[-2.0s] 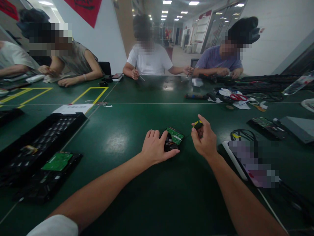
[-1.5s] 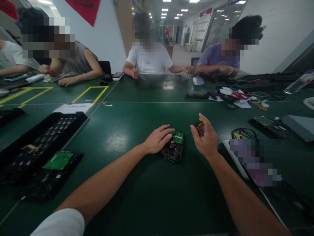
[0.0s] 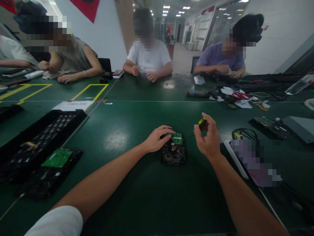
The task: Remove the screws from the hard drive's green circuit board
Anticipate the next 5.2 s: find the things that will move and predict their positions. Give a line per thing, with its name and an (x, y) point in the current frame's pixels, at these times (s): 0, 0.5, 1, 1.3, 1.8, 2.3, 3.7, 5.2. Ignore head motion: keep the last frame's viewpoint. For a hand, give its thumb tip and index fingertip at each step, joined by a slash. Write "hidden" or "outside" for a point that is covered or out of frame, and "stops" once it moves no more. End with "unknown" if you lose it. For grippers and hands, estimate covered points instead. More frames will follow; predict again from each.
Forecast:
black hard drive with green circuit board: (173, 149) (181, 154) (181, 155) (181, 155) (181, 155) (178, 149) (178, 146) (177, 146)
yellow and black screwdriver: (201, 123) (203, 124) (202, 125) (202, 125) (200, 127) (197, 126) (197, 125) (194, 124)
left hand: (170, 136)/(176, 133) (179, 144)/(181, 140) (176, 142)/(181, 140) (175, 141)/(181, 140) (175, 140)/(180, 140) (172, 136)/(177, 135) (168, 132)/(172, 131) (168, 132)/(172, 131)

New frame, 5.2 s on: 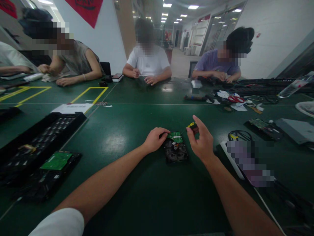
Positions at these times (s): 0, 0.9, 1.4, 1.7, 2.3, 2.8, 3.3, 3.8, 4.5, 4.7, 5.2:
yellow and black screwdriver: (191, 126) (188, 120) (188, 122) (184, 121) (186, 122) (185, 122) (187, 123) (190, 124) (187, 123) (189, 123) (186, 121)
right hand: (189, 129)/(193, 115) (187, 111)/(187, 114) (182, 115)/(184, 119) (184, 113)/(181, 116) (183, 114)/(182, 120) (184, 115)/(185, 118) (186, 116)/(183, 118) (189, 119)/(185, 121) (187, 116)/(189, 118) (187, 116)/(189, 117) (187, 114)/(184, 116)

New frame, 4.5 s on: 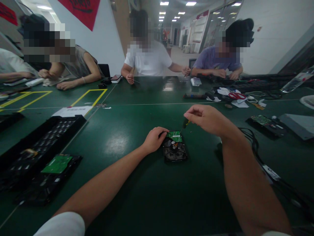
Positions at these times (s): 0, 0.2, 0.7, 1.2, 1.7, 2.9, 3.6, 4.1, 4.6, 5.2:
right hand: (185, 115)/(187, 117) (185, 115)/(187, 116) (184, 113)/(182, 115) (184, 113)/(184, 117) (182, 116)/(183, 116) (182, 116)/(185, 117) (182, 116)/(179, 117) (182, 114)/(180, 117) (182, 116)/(184, 116) (182, 114)/(180, 113)

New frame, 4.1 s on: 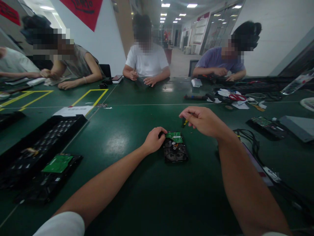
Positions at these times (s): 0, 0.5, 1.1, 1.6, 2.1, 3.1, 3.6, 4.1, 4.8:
right hand: (183, 115)/(181, 118) (183, 117)/(185, 117) (182, 116)/(180, 114) (184, 117)/(186, 114) (185, 114)/(186, 111) stops

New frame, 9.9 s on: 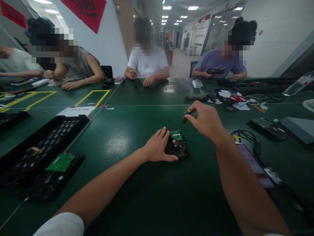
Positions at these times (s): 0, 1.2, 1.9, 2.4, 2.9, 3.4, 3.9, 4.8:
left hand: (177, 161)/(170, 132) (163, 135)/(169, 132) stops

